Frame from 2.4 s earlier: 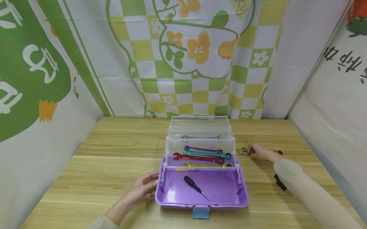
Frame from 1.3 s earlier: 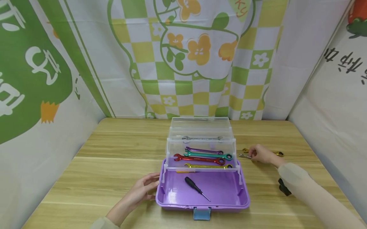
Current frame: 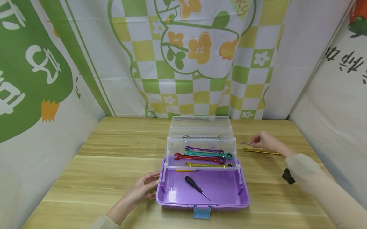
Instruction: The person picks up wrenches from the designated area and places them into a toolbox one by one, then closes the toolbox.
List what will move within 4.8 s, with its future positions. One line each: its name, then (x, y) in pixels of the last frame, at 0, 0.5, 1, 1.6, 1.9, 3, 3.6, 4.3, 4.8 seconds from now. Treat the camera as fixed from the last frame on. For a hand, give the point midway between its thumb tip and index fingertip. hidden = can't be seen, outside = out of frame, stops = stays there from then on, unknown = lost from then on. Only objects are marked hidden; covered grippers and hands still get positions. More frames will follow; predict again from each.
small silver wrench: (252, 144) (252, 136) (249, 128) (232, 124) (225, 124) (208, 130) (206, 134) stops
right hand: (246, 145) (246, 137) (242, 128) (226, 124) (219, 124) (203, 129) (201, 132) stops

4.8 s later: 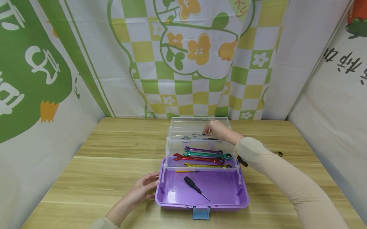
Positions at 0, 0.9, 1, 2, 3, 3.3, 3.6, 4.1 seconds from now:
right hand: (199, 134) (202, 130) (205, 129) (234, 128) (250, 145) (252, 146) (252, 148) (251, 150)

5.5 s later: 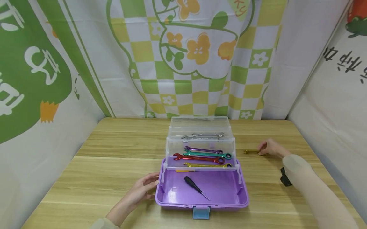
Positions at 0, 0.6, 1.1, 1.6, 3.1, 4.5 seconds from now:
gold ratchet wrench: (261, 153) (260, 149) (259, 143) (257, 133) (221, 118) (202, 124)
right hand: (251, 151) (252, 149) (252, 143) (249, 133) (215, 118) (196, 124)

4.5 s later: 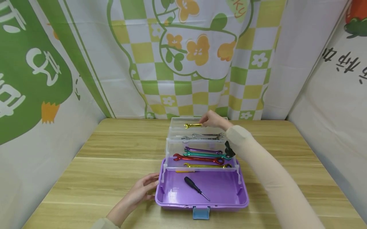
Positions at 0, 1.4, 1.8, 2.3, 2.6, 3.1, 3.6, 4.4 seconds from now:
right hand: (196, 124) (195, 125) (196, 123) (212, 123) (224, 125) (233, 134) (228, 143) (226, 146)

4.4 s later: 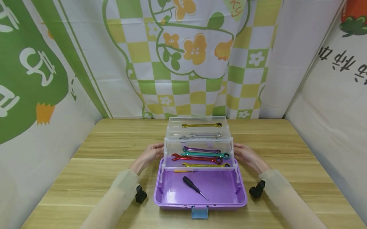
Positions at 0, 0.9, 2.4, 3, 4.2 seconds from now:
purple toolbox with clear lid: (200, 165) (200, 165) (200, 171) (201, 175) (201, 179)
left hand: (160, 146) (158, 141) (151, 144) (151, 158) (151, 176)
right hand: (224, 145) (228, 140) (238, 145) (237, 160) (239, 180)

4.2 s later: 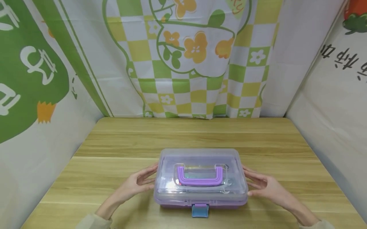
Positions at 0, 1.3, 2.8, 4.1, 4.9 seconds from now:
right hand: (240, 179) (196, 201) (199, 207) (197, 204) (199, 202)

